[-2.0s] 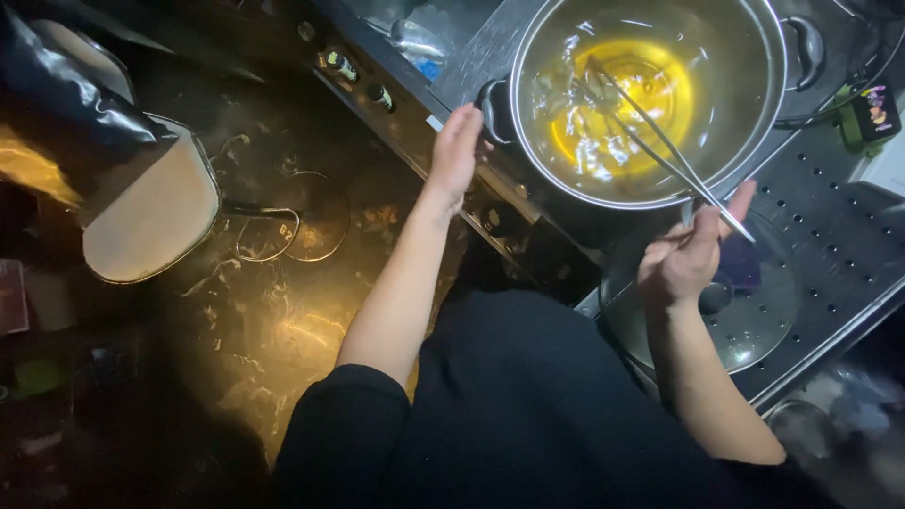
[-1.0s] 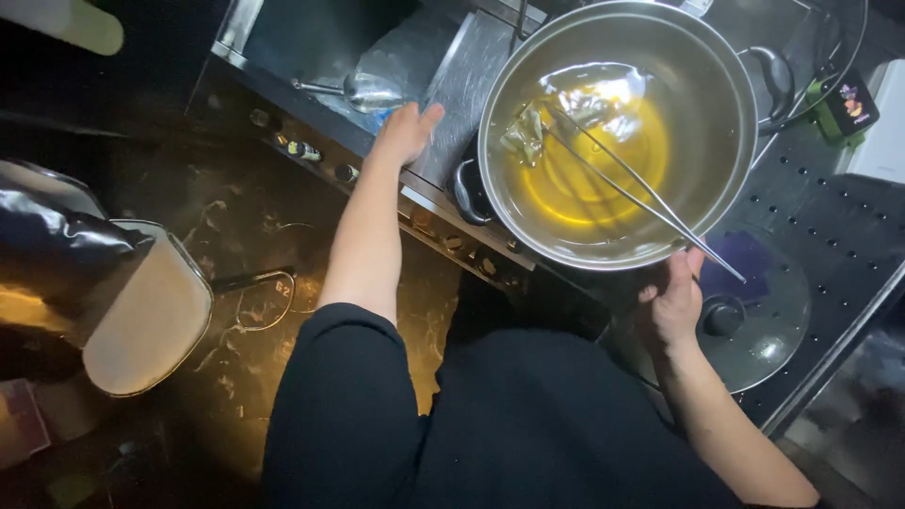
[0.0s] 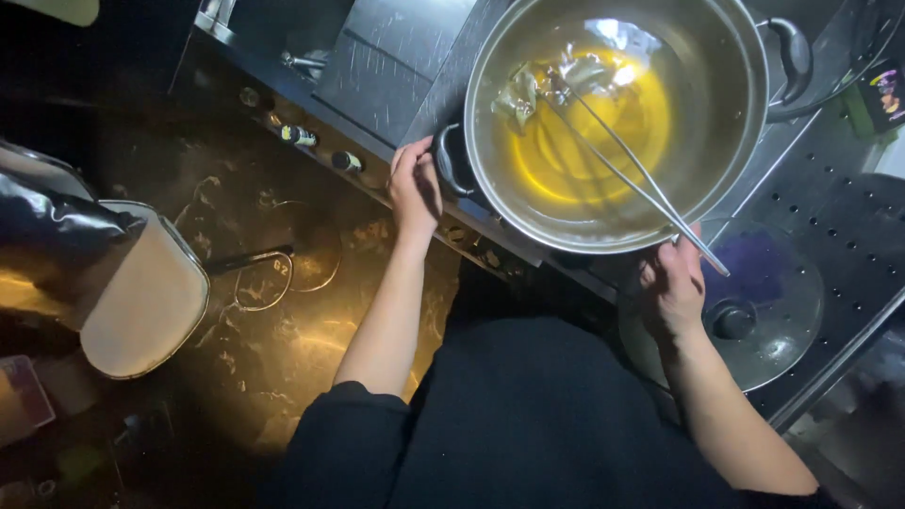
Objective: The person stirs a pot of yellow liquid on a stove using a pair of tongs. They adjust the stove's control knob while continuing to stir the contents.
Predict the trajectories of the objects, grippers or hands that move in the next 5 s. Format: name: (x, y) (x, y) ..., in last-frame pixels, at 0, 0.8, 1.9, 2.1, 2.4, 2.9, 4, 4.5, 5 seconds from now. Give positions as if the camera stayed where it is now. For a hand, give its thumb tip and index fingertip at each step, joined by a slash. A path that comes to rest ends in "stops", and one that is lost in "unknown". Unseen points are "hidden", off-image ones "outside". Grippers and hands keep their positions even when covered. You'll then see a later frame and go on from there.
large steel pot with black handles: (617, 113) (591, 117) (496, 91) stops
long metal tongs: (641, 184) (641, 184) (641, 184) (641, 184) (541, 114) (570, 101) hidden (602, 108) (569, 136)
black portable induction cooker: (566, 254) (550, 245) (493, 196) stops
left hand: (425, 156)/(433, 145) (403, 171)/(414, 162) (375, 180)/(362, 162) (432, 218)/(416, 203) (471, 230)/(464, 239) (482, 227)/(475, 230) (468, 243)/(442, 217) (488, 232)/(468, 217) (476, 230)/(467, 229)
right hand: (663, 248)/(686, 204) (621, 242)/(655, 184) (558, 211)/(577, 155) (580, 198)/(619, 132) (579, 161)/(571, 151) (581, 125)/(560, 127) (663, 98)/(641, 86) (602, 129)/(587, 132) (569, 161)/(551, 168)

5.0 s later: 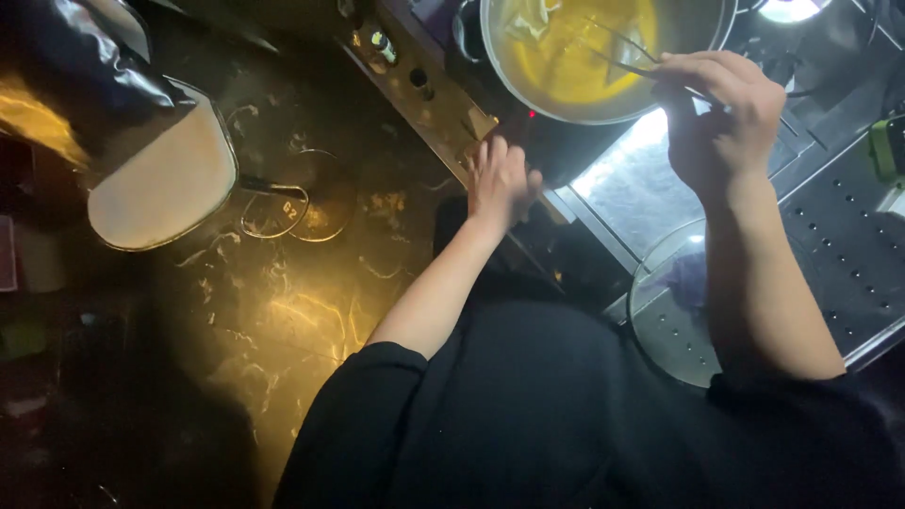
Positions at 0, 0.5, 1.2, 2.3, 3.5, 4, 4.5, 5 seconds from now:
large steel pot with black handles: (608, 25) (608, 25) (608, 25) (604, 2) stops
long metal tongs: (662, 68) (646, 79) (660, 115) (694, 98) (683, 67) (700, 59) (671, 63) (687, 100)
left hand: (532, 166)/(519, 169) (533, 182)/(515, 171) (546, 204)/(543, 178) (460, 8)/(444, 13) (494, 151)/(477, 128) (487, 146)/(475, 133) (489, 142)/(476, 141) (482, 147)/(473, 136)
right hand: (665, 76)/(650, 74) (651, 92)/(641, 87) (671, 123)/(658, 118) (704, 122)/(698, 119) (686, 86)/(679, 85) (715, 83)/(712, 80) (664, 83)/(662, 83) (706, 117)/(699, 110)

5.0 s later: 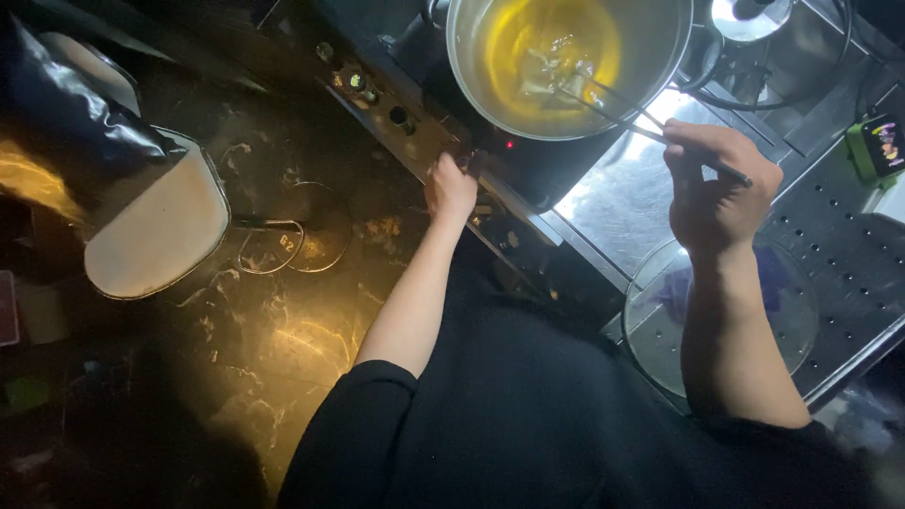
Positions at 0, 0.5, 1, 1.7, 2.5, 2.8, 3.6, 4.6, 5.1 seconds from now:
long metal tongs: (653, 127) (668, 127) (621, 110) (624, 115) (597, 93) (591, 99) (600, 108) (615, 106) (599, 124)
left hand: (466, 174)/(457, 163) (452, 171)/(438, 160) (461, 184)/(448, 173) (464, 206)/(467, 201) (474, 189)/(474, 163) (477, 198)/(472, 152) (479, 192)/(476, 153) (476, 190)/(470, 154) (470, 182)/(471, 152)
right hand: (674, 142)/(668, 134) (688, 135)/(680, 130) (638, 122)/(630, 121) (637, 111)/(636, 112) (623, 104)/(616, 108) (605, 110)/(611, 111) (623, 119)/(626, 119) (629, 121)/(631, 119) (621, 129)/(616, 129)

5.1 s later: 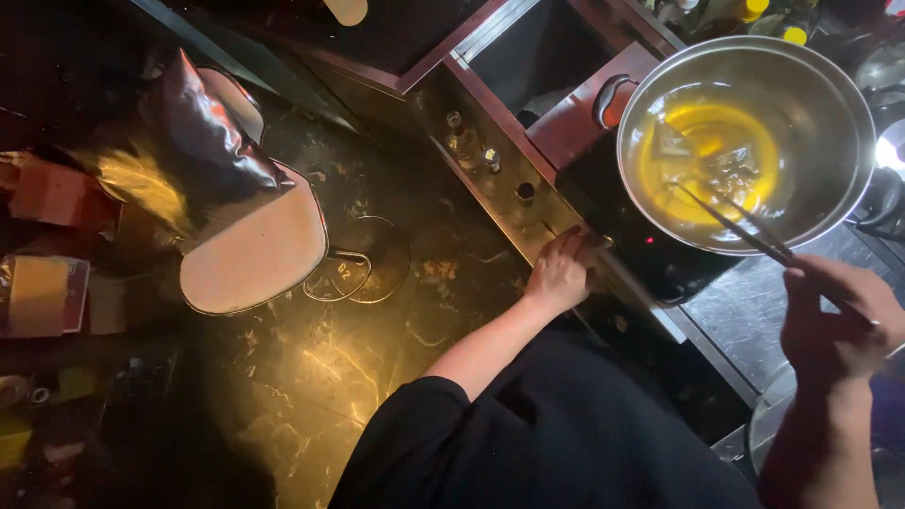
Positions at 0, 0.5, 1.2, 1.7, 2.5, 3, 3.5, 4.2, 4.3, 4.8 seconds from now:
long metal tongs: (775, 250) (795, 237) (788, 243) (787, 240) (866, 225) (854, 221) (857, 223) (781, 178) (804, 186) (868, 259)
left hand: (592, 267)/(599, 240) (596, 275)/(598, 244) (601, 276)/(605, 241) (596, 273)/(600, 239) (599, 284)/(596, 239) (600, 287)/(593, 240) (594, 284)/(593, 242) (598, 274)/(600, 242) stops
right hand: (802, 261)/(795, 260) (807, 257)/(814, 252) (791, 247)/(791, 246) (788, 243)/(789, 242) (891, 234)/(897, 223) (889, 246)/(890, 238) (887, 241)/(904, 238) (788, 191)/(791, 177) (808, 196)/(821, 174) (888, 280)/(899, 268)

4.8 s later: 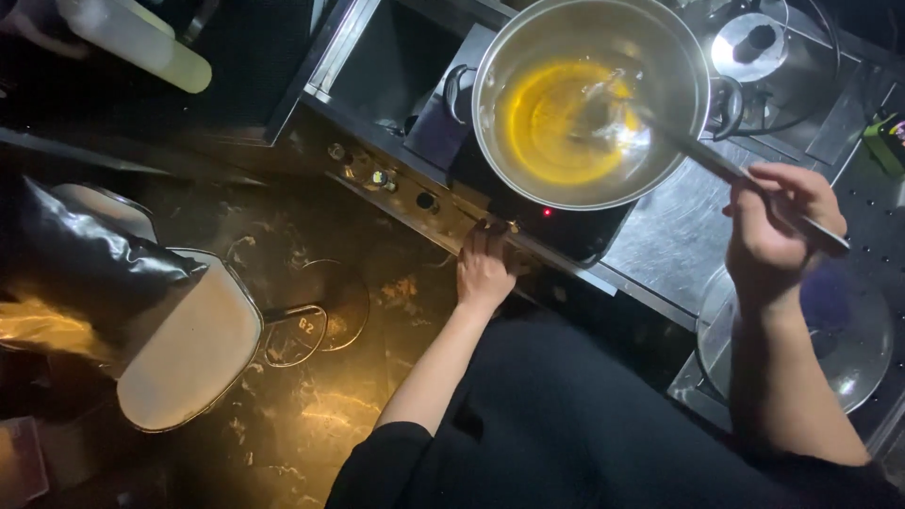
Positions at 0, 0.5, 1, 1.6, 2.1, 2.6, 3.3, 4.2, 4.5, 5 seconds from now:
long metal tongs: (724, 170) (666, 199) (705, 138) (713, 146) (644, 168) (666, 205) (649, 137) (704, 170) (656, 137) (666, 200)
right hand: (747, 183)/(750, 170) (671, 226)/(668, 217) (732, 143)/(742, 133) (733, 153)/(740, 145) (654, 177)/(652, 178) (674, 207)/(670, 211) (655, 142)/(649, 145) (715, 164)/(705, 169) (658, 141)/(651, 146) (669, 202)/(670, 194)

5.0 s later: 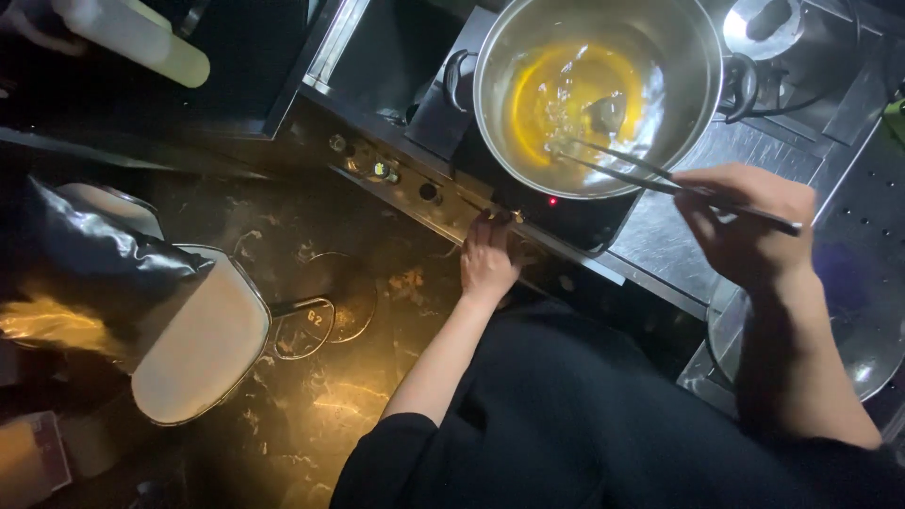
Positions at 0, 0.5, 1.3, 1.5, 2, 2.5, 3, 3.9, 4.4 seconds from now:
long metal tongs: (676, 187) (695, 140) (715, 164) (699, 127) (624, 116) (694, 177) (691, 127) (712, 176) (684, 116)
right hand: (679, 188)/(680, 180) (702, 137)/(695, 136) (723, 161)/(717, 157) (714, 125)/(713, 123) (621, 117)/(616, 114) (693, 172)/(692, 163) (695, 120)/(695, 125) (709, 171)/(707, 162) (687, 116)/(686, 114)

